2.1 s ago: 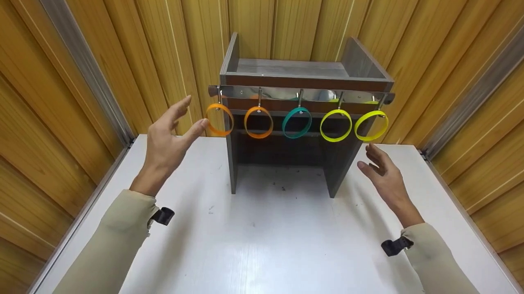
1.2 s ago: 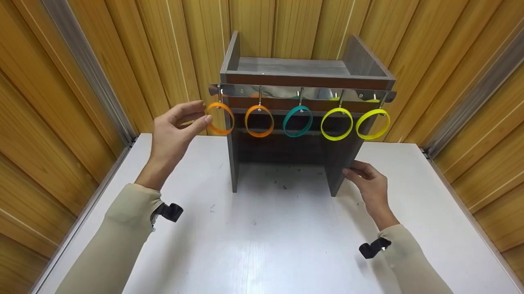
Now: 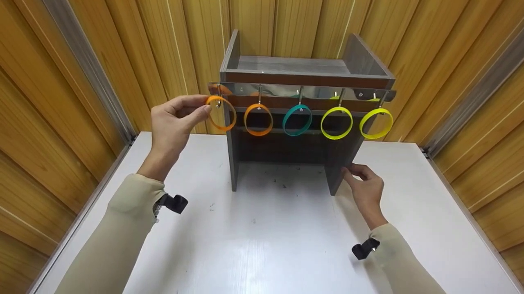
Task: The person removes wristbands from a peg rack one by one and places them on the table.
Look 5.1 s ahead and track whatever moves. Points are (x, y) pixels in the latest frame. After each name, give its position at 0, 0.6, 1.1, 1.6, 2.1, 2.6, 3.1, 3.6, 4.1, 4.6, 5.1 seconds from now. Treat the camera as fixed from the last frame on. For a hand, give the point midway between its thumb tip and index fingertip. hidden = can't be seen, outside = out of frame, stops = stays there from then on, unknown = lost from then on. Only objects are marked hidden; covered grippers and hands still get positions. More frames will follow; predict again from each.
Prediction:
orange wristband: (221, 114) (210, 109) (198, 124) (198, 144) (202, 161) (209, 176) (218, 183) (215, 189) stops
left hand: (213, 107) (197, 103) (182, 119) (184, 140) (191, 157) (201, 173) (209, 180) (209, 186) (206, 189) (217, 171) (235, 150)

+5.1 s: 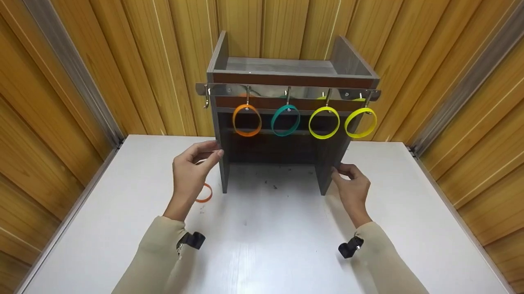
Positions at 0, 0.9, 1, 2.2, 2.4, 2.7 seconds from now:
orange wristband: (246, 120) (247, 120) (247, 120) (237, 121) (231, 121) (227, 123)
left hand: (224, 151) (239, 129) (240, 129) (226, 125) (221, 125) (217, 126)

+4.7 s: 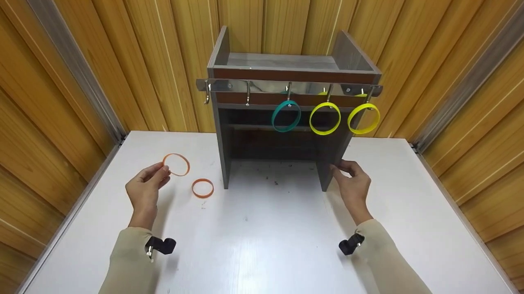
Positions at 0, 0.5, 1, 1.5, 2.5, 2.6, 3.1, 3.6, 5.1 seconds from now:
orange wristband: (176, 165) (176, 176) (177, 184) (180, 187) stops
left hand: (170, 167) (169, 178) (171, 186) (174, 191) (191, 169) (197, 166) (224, 154) (246, 143) (280, 129)

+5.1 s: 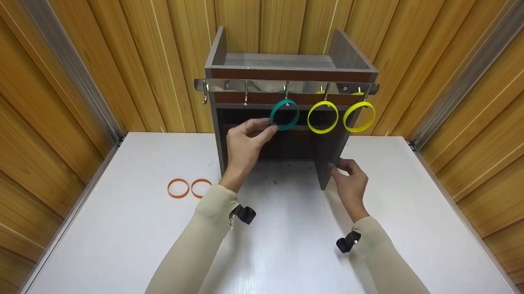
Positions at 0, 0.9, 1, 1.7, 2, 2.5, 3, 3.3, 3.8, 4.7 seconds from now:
teal wristband: (284, 115) (286, 114) (284, 115) (253, 133) (233, 141) (204, 150) (184, 156) (178, 160) (166, 169) (157, 183)
left hand: (279, 128) (276, 123) (274, 124) (246, 143) (226, 151) (198, 159) (178, 163) (170, 167) (160, 176) (148, 189)

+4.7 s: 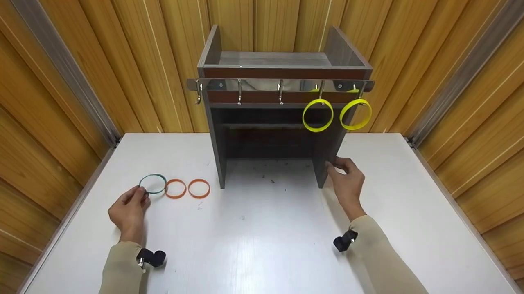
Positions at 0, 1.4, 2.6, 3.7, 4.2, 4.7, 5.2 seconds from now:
left hand: (145, 190) (148, 192) (207, 161) (260, 149) (275, 143) (288, 136) (300, 129)

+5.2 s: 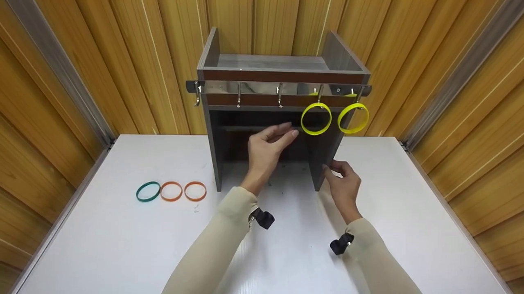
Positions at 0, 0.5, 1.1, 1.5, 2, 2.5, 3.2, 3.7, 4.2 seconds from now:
yellow wristband: (316, 119) (316, 119) (320, 118) (322, 117) (315, 122) (287, 129) (241, 142) (213, 159) (184, 179)
left hand: (299, 133) (310, 130) (312, 125) (313, 122) (305, 128) (276, 136) (233, 150) (206, 165) (177, 186)

